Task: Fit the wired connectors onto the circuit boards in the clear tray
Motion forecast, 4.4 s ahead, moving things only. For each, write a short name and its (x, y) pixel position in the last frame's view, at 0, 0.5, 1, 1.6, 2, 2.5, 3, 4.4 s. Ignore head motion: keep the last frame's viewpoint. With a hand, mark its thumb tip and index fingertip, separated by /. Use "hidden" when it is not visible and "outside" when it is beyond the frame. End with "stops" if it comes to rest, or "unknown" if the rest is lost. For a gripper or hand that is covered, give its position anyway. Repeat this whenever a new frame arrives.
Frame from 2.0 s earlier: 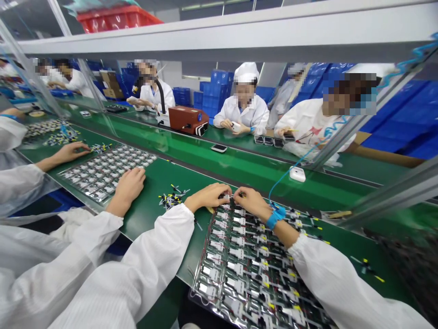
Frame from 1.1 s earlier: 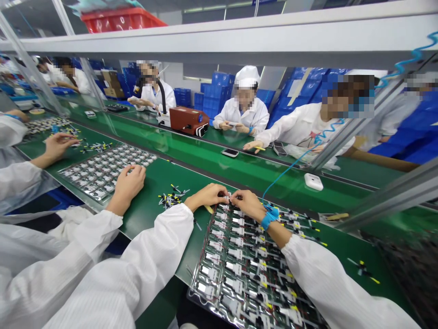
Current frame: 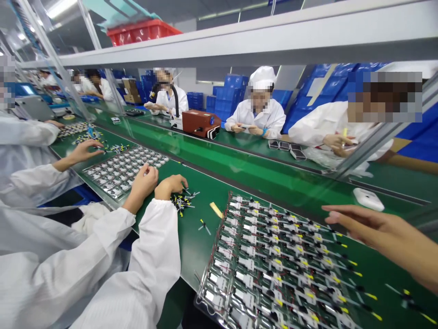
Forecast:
black flex connector with yellow tab: hidden (225, 191) (257, 224) (284, 215) (273, 213) (263, 211) (259, 210) (242, 207)
right hand: (328, 213)/(324, 216) (297, 215)/(284, 208) (261, 230)/(263, 232) (274, 220)/(278, 218) (267, 217)/(271, 220) (265, 218)/(263, 217) (264, 217)/(262, 217) (244, 211)/(243, 211)

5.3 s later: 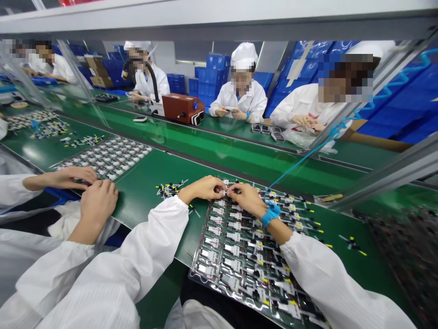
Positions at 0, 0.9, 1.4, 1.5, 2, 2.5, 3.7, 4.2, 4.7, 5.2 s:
black flex connector with yellow tab: (227, 190) (226, 189) (237, 186) (237, 186) (237, 186) hidden hidden hidden hidden hidden
black flex connector with yellow tab: hidden hidden hidden hidden (196, 176) (252, 184) (237, 198) (225, 198) stops
left hand: (221, 195)/(225, 193) (222, 195)/(226, 192) (204, 178)/(210, 172) (190, 178)/(194, 172) (195, 176)/(197, 177) (243, 182)/(236, 180) (219, 205)/(224, 204) (221, 205)/(225, 199) (221, 206)/(223, 200) (221, 206)/(222, 200)
right hand: (229, 192)/(226, 194) (227, 193)/(225, 194) (251, 193)/(248, 191) (262, 192)/(260, 193) (275, 187)/(270, 186) (255, 194)/(253, 187) (241, 200)/(238, 203) (229, 200)/(225, 202) stops

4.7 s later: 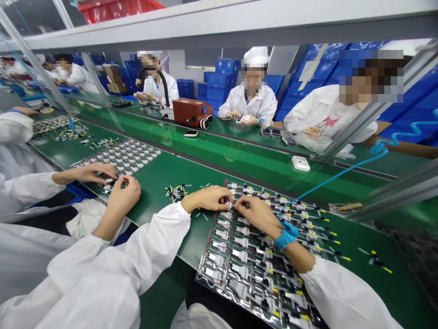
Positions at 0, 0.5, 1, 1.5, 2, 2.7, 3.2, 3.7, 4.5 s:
black flex connector with yellow tab: (233, 203) (232, 203) (233, 203) (231, 203) (231, 204) (248, 200) stops
black flex connector with yellow tab: (201, 214) (201, 214) (201, 214) (201, 214) (201, 214) (201, 214) (201, 222) (250, 260) (270, 262)
left hand: (229, 209)/(231, 204) (229, 209)/(230, 204) (229, 209)/(229, 204) (229, 210)/(230, 205) (230, 209)/(230, 204) (195, 202)/(201, 198) (197, 220)/(200, 216) (249, 273)/(247, 256) (219, 204)/(229, 213)
right hand: (238, 206)/(233, 207) (239, 205)/(234, 207) (237, 206)/(233, 207) (236, 205)/(232, 207) (236, 205)/(231, 207) (277, 213)/(272, 210) (311, 261)/(297, 246) (256, 260)/(259, 261) (276, 266)/(267, 265)

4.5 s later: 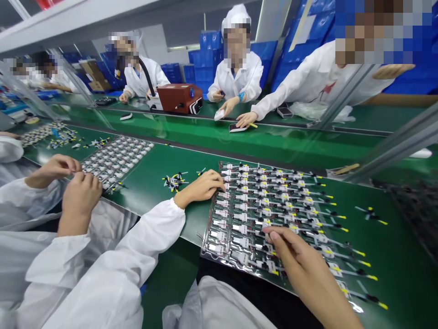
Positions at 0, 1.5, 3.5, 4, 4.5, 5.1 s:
black flex connector with yellow tab: (266, 230) (231, 191) (239, 184) (239, 184) (239, 184) hidden
black flex connector with yellow tab: hidden hidden hidden (183, 176) (213, 184) (232, 195)
left hand: (215, 187)/(226, 194) (228, 197)/(231, 188) (221, 185)/(220, 182) (184, 185)/(190, 184) (214, 184)/(213, 178) (232, 193)/(225, 189)
right hand: (270, 233)/(263, 234) (233, 192)/(231, 195) (273, 194)/(269, 193) unknown

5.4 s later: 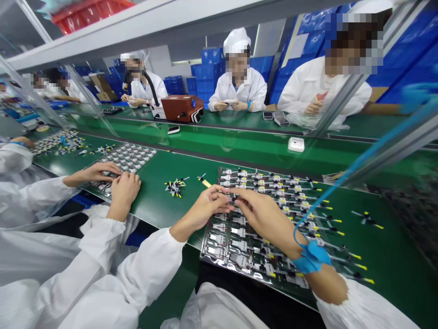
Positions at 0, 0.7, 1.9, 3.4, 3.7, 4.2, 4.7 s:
black flex connector with yellow tab: (231, 196) (238, 202) (228, 200) stops
left hand: (231, 196)/(227, 192) (217, 205)/(225, 210) (225, 210)/(228, 201) (225, 210)/(229, 201) (225, 210)/(229, 201) (225, 210)/(230, 199) (226, 209)/(231, 197)
right hand: (239, 200)/(227, 195) (243, 201)/(240, 204) (231, 204)/(228, 206) stops

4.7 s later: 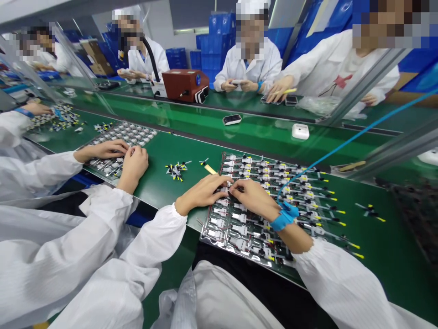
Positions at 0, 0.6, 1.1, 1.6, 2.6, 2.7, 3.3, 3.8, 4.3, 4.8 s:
black flex connector with yellow tab: (229, 187) (229, 187) (243, 180) stops
black flex connector with yellow tab: hidden hidden hidden (198, 165) (193, 168) (195, 166) (220, 190) hidden hidden hidden
left hand: (227, 194)/(233, 182) (229, 194)/(231, 181) (219, 182)/(218, 173) (198, 163)/(202, 161) (194, 164)/(197, 152) (194, 162)/(199, 155) (219, 193)/(225, 178) (218, 197)/(227, 203) (212, 197)/(226, 203) (211, 198)/(224, 203)
right hand: (233, 190)/(229, 193) (232, 190)/(228, 194) (285, 195)/(275, 192) unknown

